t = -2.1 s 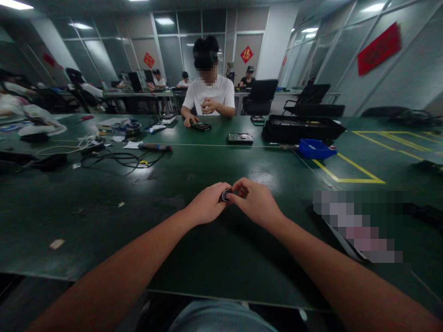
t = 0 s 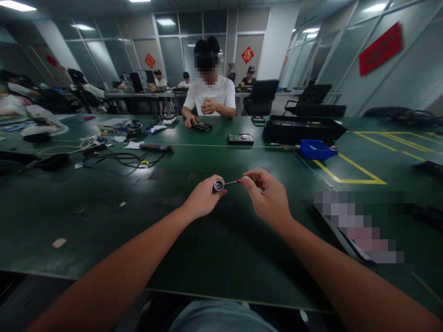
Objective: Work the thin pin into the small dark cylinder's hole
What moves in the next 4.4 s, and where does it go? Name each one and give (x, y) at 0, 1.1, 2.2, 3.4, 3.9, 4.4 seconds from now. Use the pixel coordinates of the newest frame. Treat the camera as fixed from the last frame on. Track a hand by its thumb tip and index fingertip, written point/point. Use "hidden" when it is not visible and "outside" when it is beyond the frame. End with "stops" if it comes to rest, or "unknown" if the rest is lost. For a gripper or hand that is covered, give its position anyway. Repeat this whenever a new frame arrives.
right hand: (243, 178)/(243, 178) (259, 166)/(253, 172) (235, 187)/(244, 191) (248, 173)/(243, 176) (252, 170)/(248, 175) (237, 183)/(250, 193)

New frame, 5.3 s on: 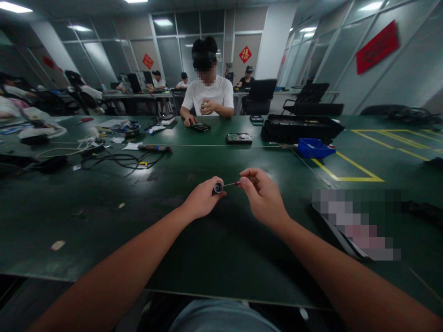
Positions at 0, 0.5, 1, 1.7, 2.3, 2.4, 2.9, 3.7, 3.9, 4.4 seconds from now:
thin pin tool with red handle: (237, 184) (243, 179) (238, 185) (241, 186) (241, 187) (243, 187) (243, 189) stops
small round connector insert: hidden hidden hidden (223, 198) (226, 198) (223, 207) (223, 207) (223, 195) (225, 190) hidden
left hand: (224, 193)/(224, 189) (225, 194)/(223, 191) (225, 197)/(225, 192) (224, 200)/(226, 193) (222, 199)/(227, 191) (221, 198)/(227, 191) (220, 196)/(223, 190) (222, 195)/(225, 188) (227, 195)/(230, 190) (229, 198)/(234, 193)
right hand: (242, 178)/(239, 175) (254, 167)/(248, 172) (242, 178)/(239, 179) (243, 177)/(241, 179) (240, 179)/(238, 181) (241, 178)/(240, 181) (231, 199)/(231, 202) (228, 200)/(225, 199) (230, 192)/(227, 191) (229, 191)/(230, 189)

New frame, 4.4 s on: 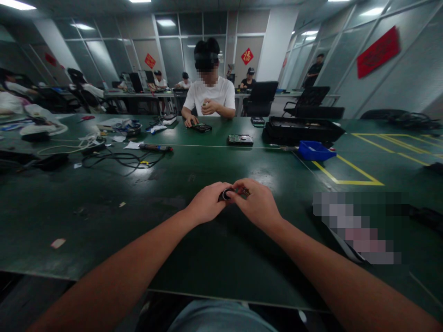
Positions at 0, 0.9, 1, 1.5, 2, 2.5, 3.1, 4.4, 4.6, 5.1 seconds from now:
small dark cylinder with silver rim: (225, 195) (218, 185) (219, 185) (220, 185) (220, 188) stops
thin pin tool with red handle: (244, 193) (245, 186) (243, 180) (242, 180) (242, 186) (239, 184) (244, 181) (242, 188) (244, 189) (240, 184)
left hand: (231, 199)/(235, 194) (226, 191)/(226, 185) (226, 191)/(226, 185) (228, 193)/(228, 186) (228, 193)/(228, 188) stops
right hand: (231, 192)/(232, 190) (250, 178)/(247, 175) (253, 178)/(249, 172) (250, 176)/(247, 172) (238, 186)/(244, 187) (245, 180)/(241, 176) (254, 173)/(248, 174) (236, 187)/(243, 191) (234, 190)/(245, 195) (245, 179)/(239, 177)

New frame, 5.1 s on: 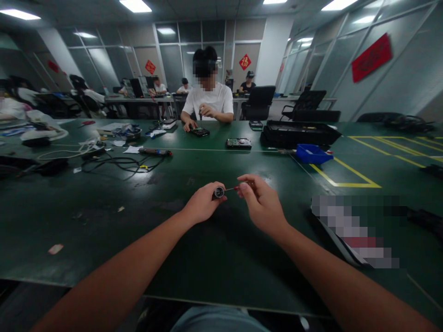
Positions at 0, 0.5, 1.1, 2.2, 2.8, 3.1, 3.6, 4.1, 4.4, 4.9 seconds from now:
thin pin tool with red handle: (237, 188) (245, 182) (237, 188) (243, 183) (238, 190) (235, 189) (243, 185) (239, 185) (236, 189) (240, 183)
right hand: (242, 183)/(236, 181) (255, 172)/(249, 177) (238, 182)/(243, 190) (254, 173)/(247, 178) (236, 185)/(242, 191) (241, 187)/(235, 188) (252, 172)/(247, 179) (245, 177)/(241, 180) (239, 185)/(237, 186) (252, 173)/(244, 178)

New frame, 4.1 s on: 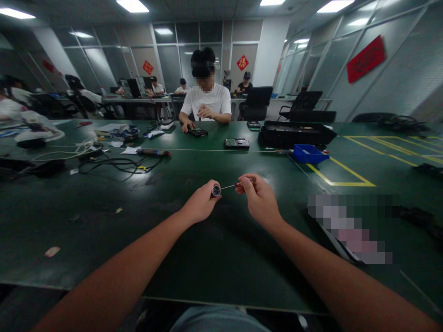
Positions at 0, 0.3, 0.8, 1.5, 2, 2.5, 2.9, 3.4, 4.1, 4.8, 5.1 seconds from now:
thin pin tool with red handle: (237, 185) (234, 189) (238, 184) (233, 188) (234, 188) (234, 185) (233, 188) (239, 186) (246, 185) hidden hidden
right hand: (243, 178)/(239, 180) (236, 186)/(235, 186) (249, 173)/(242, 179) (236, 184)/(235, 183) (237, 184)/(236, 184) (239, 181)/(236, 181) (237, 184)/(234, 183) (244, 180)/(241, 181) (242, 183)/(240, 187) (224, 221)/(223, 217) (232, 215)/(224, 216)

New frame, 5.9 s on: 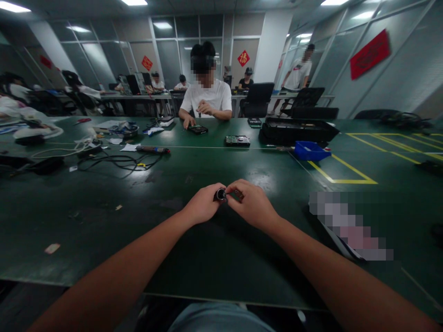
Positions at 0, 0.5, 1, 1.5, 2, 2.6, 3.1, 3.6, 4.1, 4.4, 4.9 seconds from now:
small dark cylinder with silver rim: (219, 195) (221, 197) (222, 195) (214, 187) (214, 186) (214, 187) (216, 189) (216, 189) (217, 192) (219, 193) (216, 187)
thin pin tool with red handle: (236, 194) (236, 196) (239, 192) (233, 191) (234, 182) (235, 188) (232, 189) (233, 188) (237, 182) (242, 182) (238, 182)
left hand: (224, 199)/(230, 196) (224, 201)/(232, 198) (225, 200)/(230, 197) (219, 193)/(220, 186) (220, 192)/(220, 186) (220, 193)/(222, 187) (222, 194)/(224, 188) (222, 195)/(224, 188) (222, 196)/(225, 191) (225, 198)/(226, 194) (223, 194)/(223, 188)
right hand: (229, 197)/(225, 194) (228, 196)/(222, 192) (229, 191)/(229, 187) (237, 183)/(232, 182) (241, 180)/(238, 174) (232, 187)/(245, 197) (234, 193)/(228, 188) (234, 190)/(230, 180) (244, 175)/(240, 177) (252, 171)/(246, 176) (245, 177)/(241, 177)

